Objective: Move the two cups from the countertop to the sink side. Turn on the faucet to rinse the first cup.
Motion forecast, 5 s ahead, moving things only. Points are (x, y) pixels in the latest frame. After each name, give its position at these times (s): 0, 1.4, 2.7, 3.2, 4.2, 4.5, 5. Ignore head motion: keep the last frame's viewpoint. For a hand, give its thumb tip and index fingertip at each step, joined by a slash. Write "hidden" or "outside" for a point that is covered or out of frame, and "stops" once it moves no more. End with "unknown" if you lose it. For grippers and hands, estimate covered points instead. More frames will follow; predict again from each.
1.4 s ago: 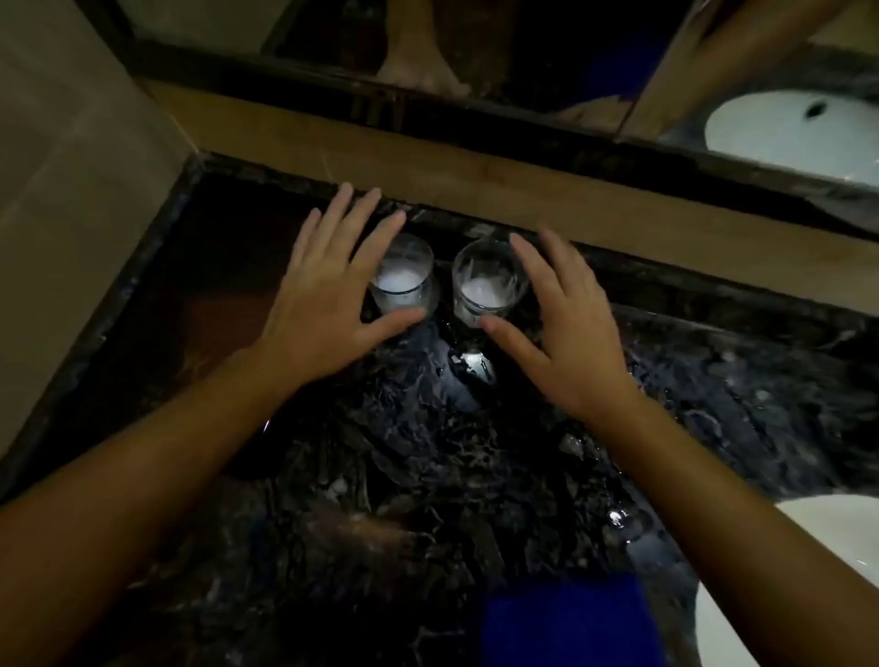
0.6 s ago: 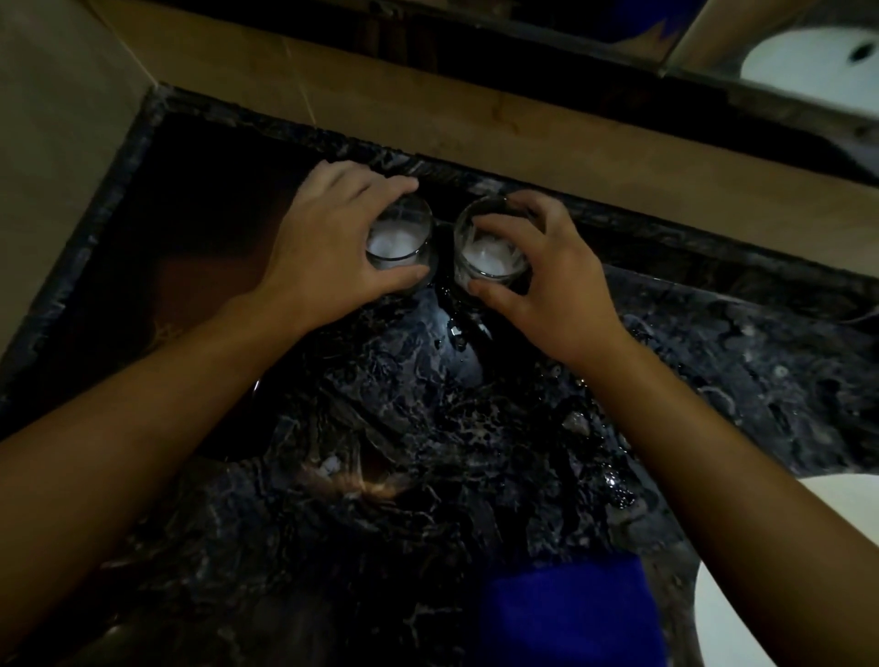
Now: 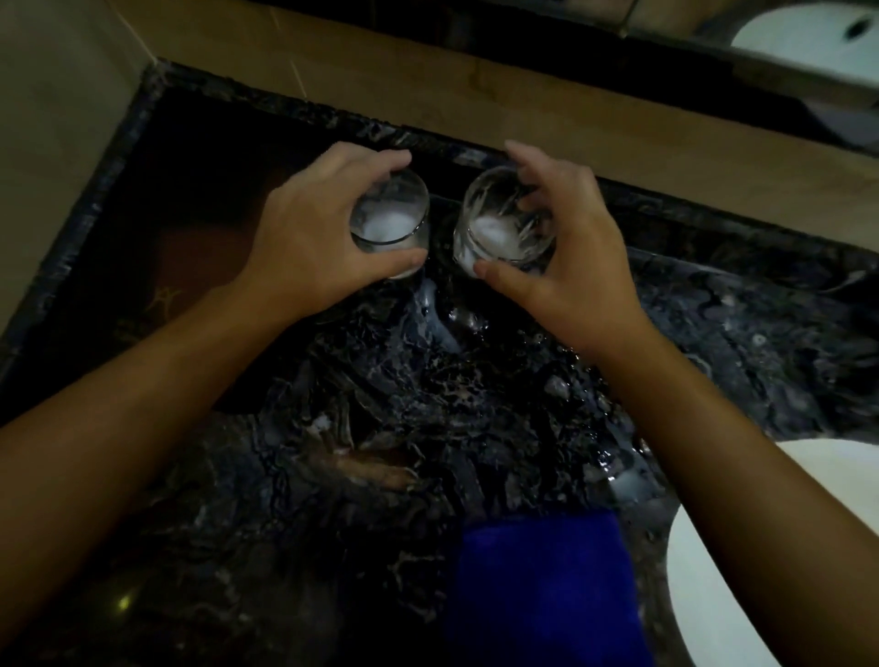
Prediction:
clear faceted glass cup: (503, 223) outside outside outside outside outside outside
clear glass cup: (390, 220) outside outside outside outside stops
left hand: (424, 250)/(399, 154) outside outside outside outside outside outside
right hand: (477, 258)/(518, 152) outside outside outside outside outside outside

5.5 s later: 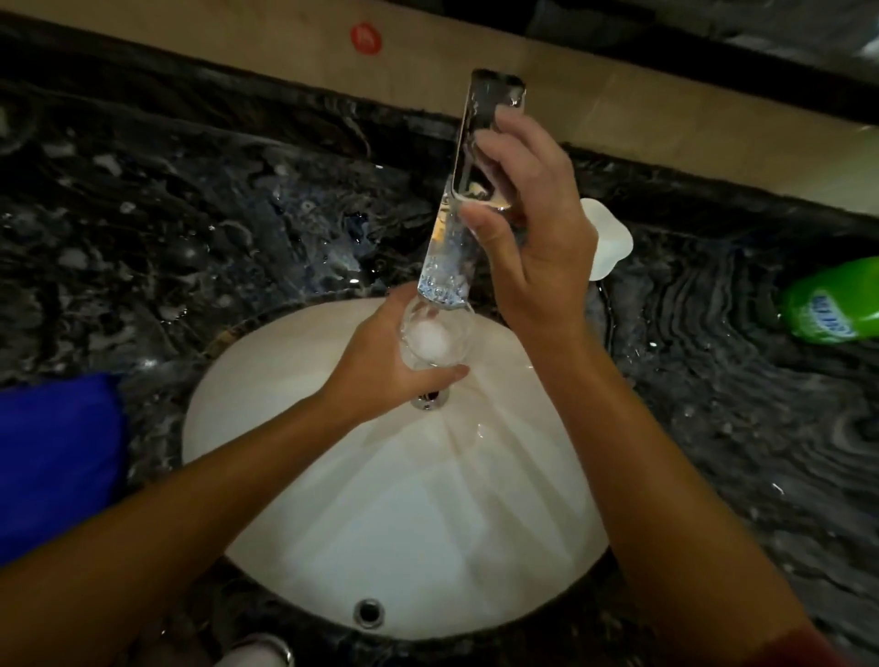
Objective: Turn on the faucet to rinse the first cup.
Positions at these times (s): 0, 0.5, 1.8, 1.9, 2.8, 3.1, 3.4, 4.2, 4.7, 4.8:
clear faceted glass cup: (435, 334) (419, 348) (407, 391) (408, 377) (407, 382) (424, 388) (415, 377) (422, 357) stops
left hand: (468, 372)/(437, 288) (450, 385)/(429, 308) (435, 386)/(433, 361) (435, 364)/(436, 353) (432, 334)/(457, 367) (469, 392)/(452, 382) (452, 359)/(447, 346) (431, 320)/(418, 340) (430, 318)/(438, 332) (433, 317)/(446, 334)
right hand: (475, 184)/(495, 138) (428, 369)/(415, 360) (390, 333)/(381, 363) (407, 311)/(396, 339) (404, 305)/(391, 358) (406, 298)/(413, 363) (401, 308)/(396, 363) (422, 346)/(420, 352) (422, 344)/(417, 356) (417, 353)/(426, 343)

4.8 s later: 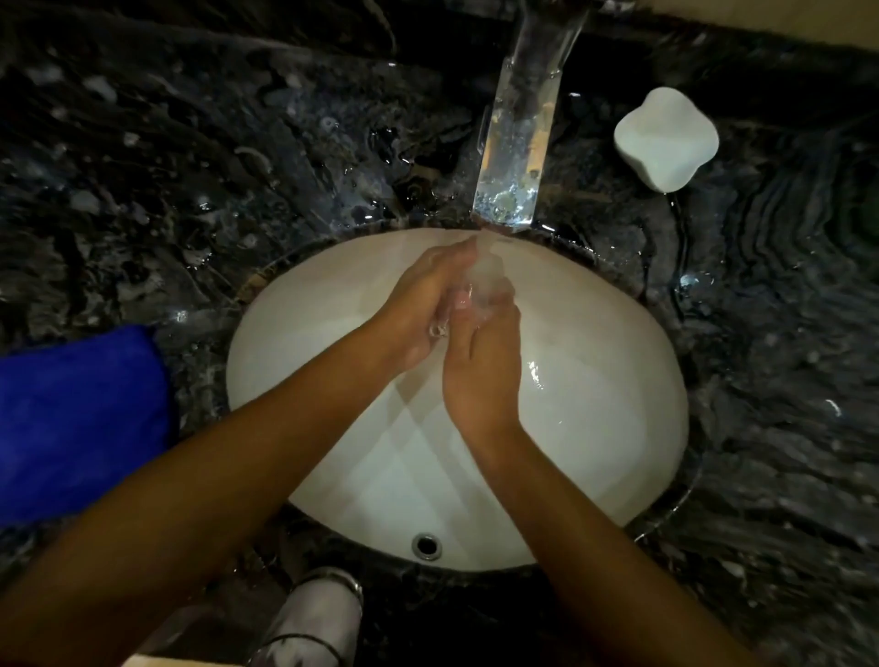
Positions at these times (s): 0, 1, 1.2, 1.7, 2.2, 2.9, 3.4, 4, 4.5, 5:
clear faceted glass cup: (464, 293) (475, 291) (476, 290) (486, 292) (474, 290) (469, 301) (465, 281) (489, 299) (490, 298) (467, 289)
left hand: (480, 248)/(492, 267) (478, 236)/(482, 248) (488, 240)/(473, 253) (501, 254)/(484, 236) (442, 241)/(471, 249) (443, 235)/(488, 260) (434, 233)/(467, 247) (473, 237)/(490, 242) (488, 262)/(495, 240) (452, 253)/(466, 253)
right hand: (466, 288)/(471, 277) (499, 235)/(466, 241) (501, 246)/(462, 257) (511, 256)/(460, 272) (521, 229)/(463, 258) (500, 240)/(450, 277) (483, 243)/(466, 266) (495, 246)/(455, 267) (512, 265)/(478, 271) (485, 253)/(475, 272)

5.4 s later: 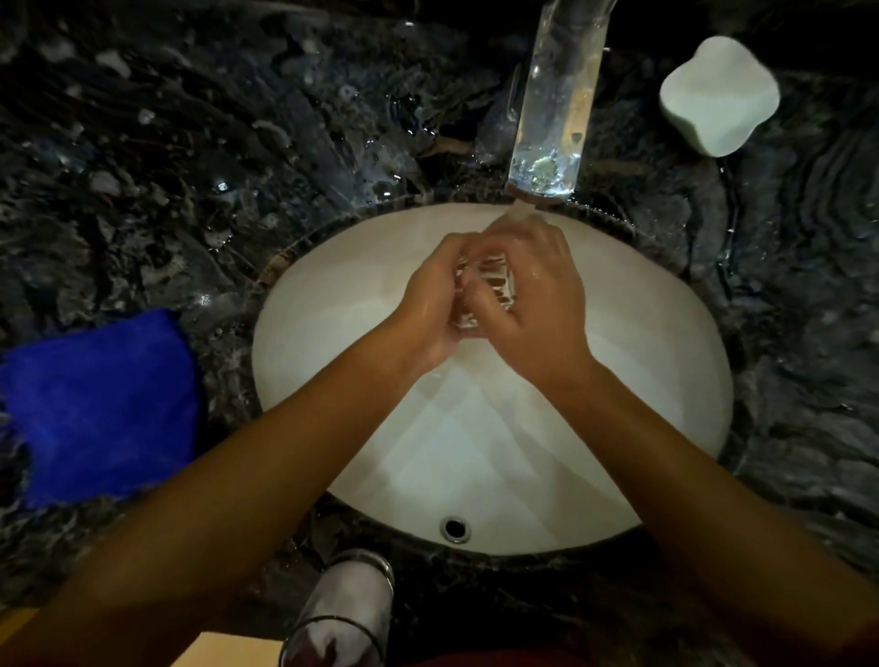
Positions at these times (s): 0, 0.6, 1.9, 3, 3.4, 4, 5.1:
clear faceted glass cup: (486, 289) (478, 271) (512, 287) (478, 273) (452, 331) (386, 346) outside
left hand: (476, 242)/(507, 256) (473, 240)/(484, 246) (482, 238)/(519, 260) (530, 260)/(488, 217) (464, 259)/(493, 321) (378, 266)/(425, 308) outside
right hand: (476, 275)/(473, 255) (462, 283)/(482, 226) (534, 284)/(537, 239) (511, 241)/(499, 270) (561, 82)/outside (533, 181)/outside (507, 220)/(589, 32)

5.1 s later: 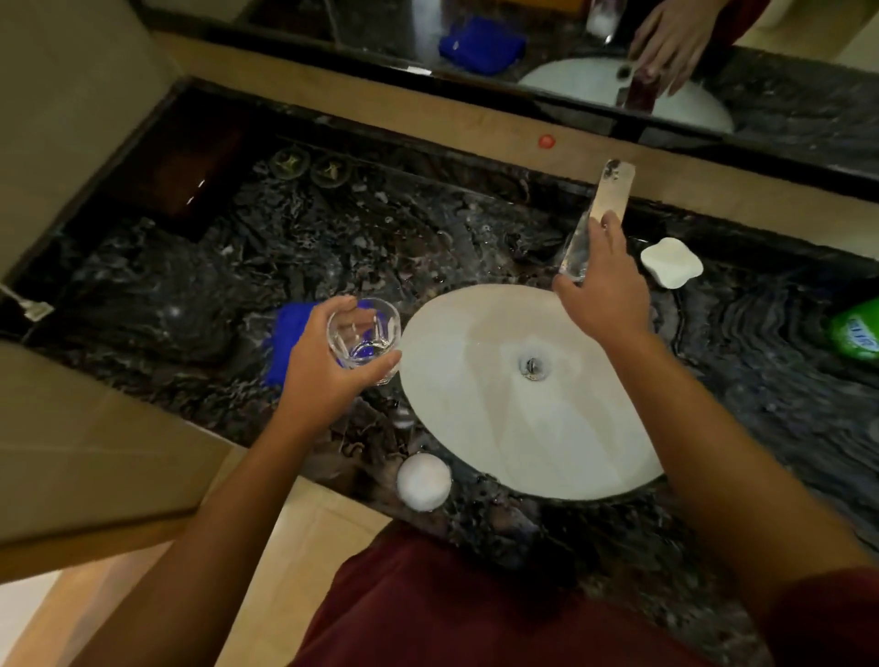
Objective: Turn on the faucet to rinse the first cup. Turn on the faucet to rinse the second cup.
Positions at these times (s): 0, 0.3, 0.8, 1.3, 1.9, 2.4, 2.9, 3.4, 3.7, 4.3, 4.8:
clear faceted glass cup: (365, 337) (321, 371) (331, 434) (331, 446) stops
clear glass cup: (424, 481) (424, 481) (424, 481) (424, 481) (429, 484) (436, 485) (439, 487) (449, 463) (492, 395) (541, 321) (549, 317)
blue folded cloth: (295, 341) (295, 341) (295, 341) (295, 341) (295, 341) (295, 341) (323, 348) (320, 361) stops
left hand: (397, 359)/(359, 304) (357, 390)/(309, 336) (362, 458)/(321, 406) (357, 472)/(310, 417) (454, 522)/(439, 442) (442, 512)/(437, 446) (438, 507)/(437, 444) (458, 488)/(449, 417) (510, 426)/(491, 362) (554, 344)/(543, 296) (570, 334)/(551, 289)
right hand: (557, 275)/(594, 221) (551, 281)/(589, 231) (555, 286)/(592, 231) (551, 287)/(586, 240) (545, 288)/(584, 240) (415, 335)/(420, 289) (352, 367)/(344, 333) (433, 294)/(437, 252) (573, 237)/(593, 198) (599, 226)/(600, 198) (590, 219)/(606, 189)

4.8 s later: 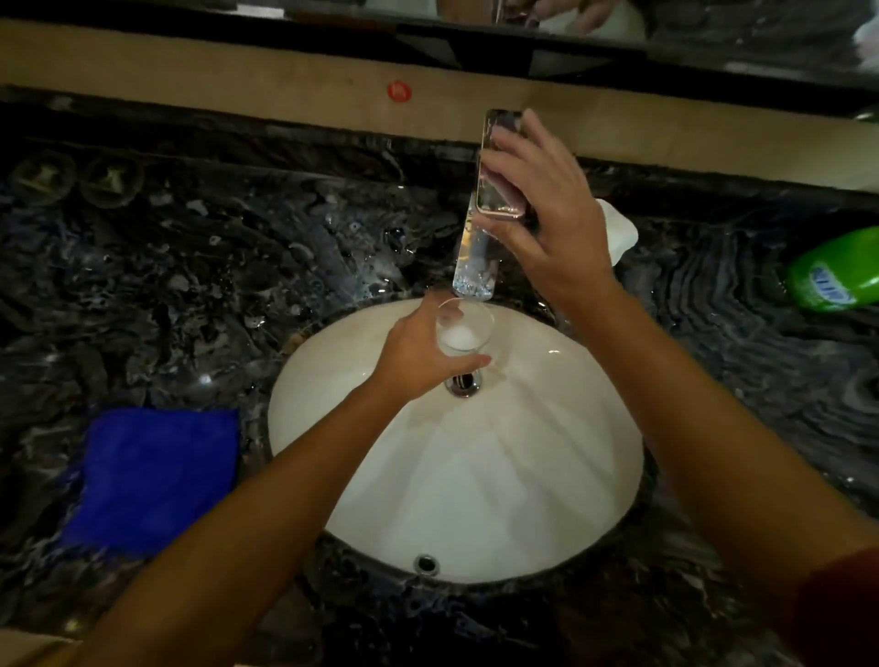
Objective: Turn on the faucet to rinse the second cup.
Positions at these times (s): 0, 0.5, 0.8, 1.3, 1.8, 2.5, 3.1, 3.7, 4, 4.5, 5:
clear glass cup: (464, 329) (462, 331) (454, 347) (463, 352) (461, 360) (466, 345) (459, 340) (460, 329) (477, 344) (466, 331) (467, 362)
left hand: (490, 359)/(456, 298) (490, 354)/(464, 299) (476, 361)/(460, 316) (487, 357)/(474, 338) (489, 351)/(490, 337) (499, 369)/(473, 322) (463, 307)/(452, 313) (443, 315)/(451, 315) (490, 311)/(489, 319) (443, 306)/(457, 310) (453, 311)/(475, 330)
right hand: (478, 209)/(494, 157) (481, 340)/(471, 342) (430, 303)/(425, 340) (419, 317)/(425, 346) (434, 306)/(433, 335) (462, 309)/(450, 330) (461, 323)/(443, 335) (469, 309)/(470, 320) (470, 315)/(455, 324) (500, 319)/(477, 331) (459, 298)/(450, 317)

